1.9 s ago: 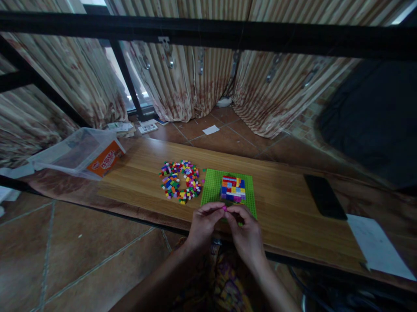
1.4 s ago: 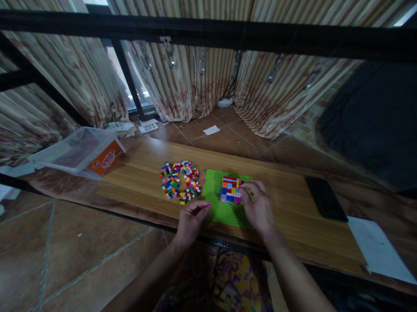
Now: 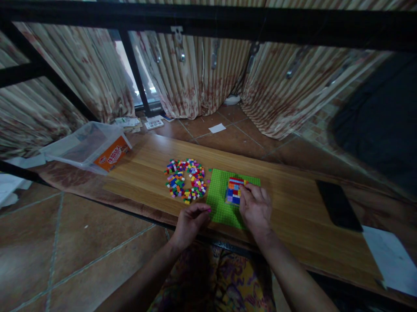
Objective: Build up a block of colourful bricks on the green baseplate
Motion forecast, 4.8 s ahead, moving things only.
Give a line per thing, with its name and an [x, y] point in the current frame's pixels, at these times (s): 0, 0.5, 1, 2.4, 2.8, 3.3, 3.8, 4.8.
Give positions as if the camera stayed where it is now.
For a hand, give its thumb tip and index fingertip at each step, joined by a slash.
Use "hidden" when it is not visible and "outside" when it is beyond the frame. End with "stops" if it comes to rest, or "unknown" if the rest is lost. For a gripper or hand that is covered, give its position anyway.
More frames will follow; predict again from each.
small pink brick: [210, 211] [216, 212] [231, 214] [243, 183] [244, 186] hidden hidden hidden
left hand: [212, 212]/[211, 211] [219, 214]/[216, 208] [235, 219]/[230, 208] [211, 210]/[212, 208] [211, 211]/[213, 209] [211, 211]/[212, 209] [188, 210]/[190, 205] [191, 199]/[192, 192]
right hand: [245, 195]/[237, 186] [243, 203]/[238, 197] [234, 215]/[230, 213] [247, 188]/[241, 189] [246, 189]/[241, 187] [250, 196]/[240, 187] [239, 201]/[233, 193] [200, 196]/[196, 199]

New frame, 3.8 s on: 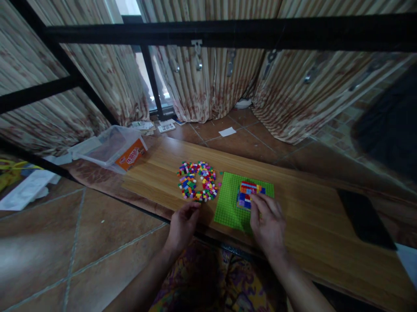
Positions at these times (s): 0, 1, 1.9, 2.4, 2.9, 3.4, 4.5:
left hand: [200, 211]/[201, 207] [202, 201]/[204, 194] [204, 198]/[204, 194] [203, 197]/[203, 194] [203, 197]/[203, 194] [203, 197]/[204, 195] [198, 198]/[204, 195]
right hand: [252, 206]/[245, 197] [211, 199]/[207, 201] [266, 186]/[259, 187] [265, 186]/[259, 187] [265, 187]/[259, 188] [274, 195]/[270, 191] [207, 199]/[204, 201]

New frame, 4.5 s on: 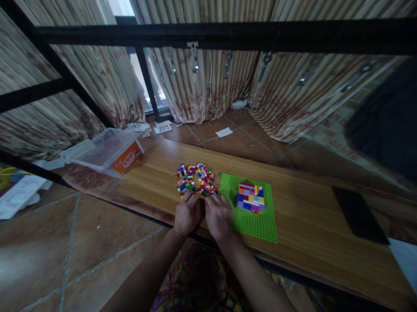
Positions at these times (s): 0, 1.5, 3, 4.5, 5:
right hand: [206, 200]/[203, 203] [265, 187]/[260, 178] [225, 204]/[217, 201] [217, 192]/[211, 192] [261, 193]/[256, 194]

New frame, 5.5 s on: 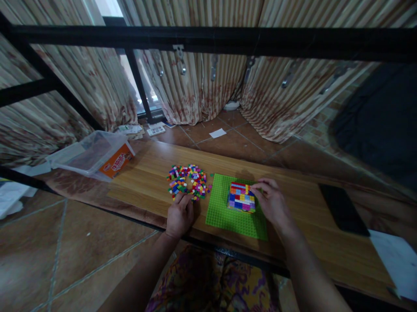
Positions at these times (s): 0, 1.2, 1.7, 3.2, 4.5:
left hand: [190, 202]/[195, 198] [190, 201]/[195, 198] [191, 201]/[195, 198] [191, 201]/[194, 194] [213, 216]/[214, 218]
right hand: [253, 188]/[250, 189] [262, 186]/[261, 185] [215, 196]/[209, 196] [203, 193]/[201, 195] [219, 222]/[215, 223]

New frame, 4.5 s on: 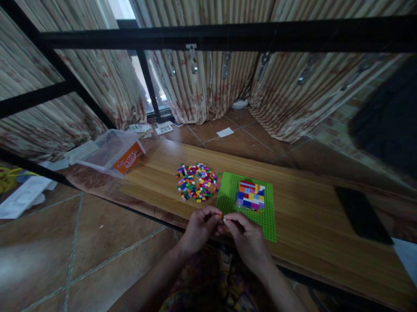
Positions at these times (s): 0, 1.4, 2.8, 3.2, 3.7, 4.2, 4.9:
small white brick: [225, 219] [262, 187] stops
small orange brick: [220, 217] hidden [204, 200] hidden hidden hidden hidden
small purple brick: hidden hidden [212, 215] [210, 216] [224, 210] [279, 207] [271, 206]
left hand: [222, 215]/[222, 216] [205, 192]/[206, 189] [204, 194]/[202, 193] [194, 200]/[194, 198] [196, 204]/[200, 202] [199, 199]/[201, 196] [199, 199]/[200, 195]
right hand: [228, 221]/[223, 221] [264, 189]/[265, 187] [243, 213]/[240, 211] [209, 217]/[207, 214] [225, 213]/[222, 207] [282, 205]/[279, 202] [271, 205]/[271, 202]

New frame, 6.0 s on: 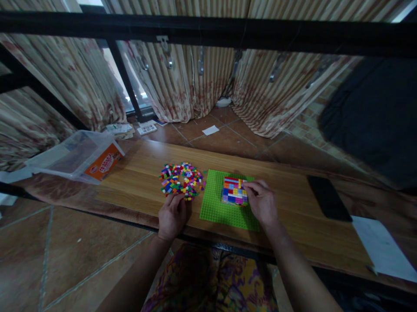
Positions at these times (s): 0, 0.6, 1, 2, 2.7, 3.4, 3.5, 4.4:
left hand: [185, 201]/[186, 197] [184, 201]/[186, 197] [182, 201]/[185, 197] [184, 203]/[188, 199] [179, 203]/[182, 196] [167, 187]/[167, 185] [166, 187]/[166, 185] [172, 188]/[171, 185]
right hand: [247, 186]/[241, 187] [247, 189]/[239, 188] [250, 191]/[245, 186] [197, 199]/[192, 198] [195, 205]/[190, 202] stops

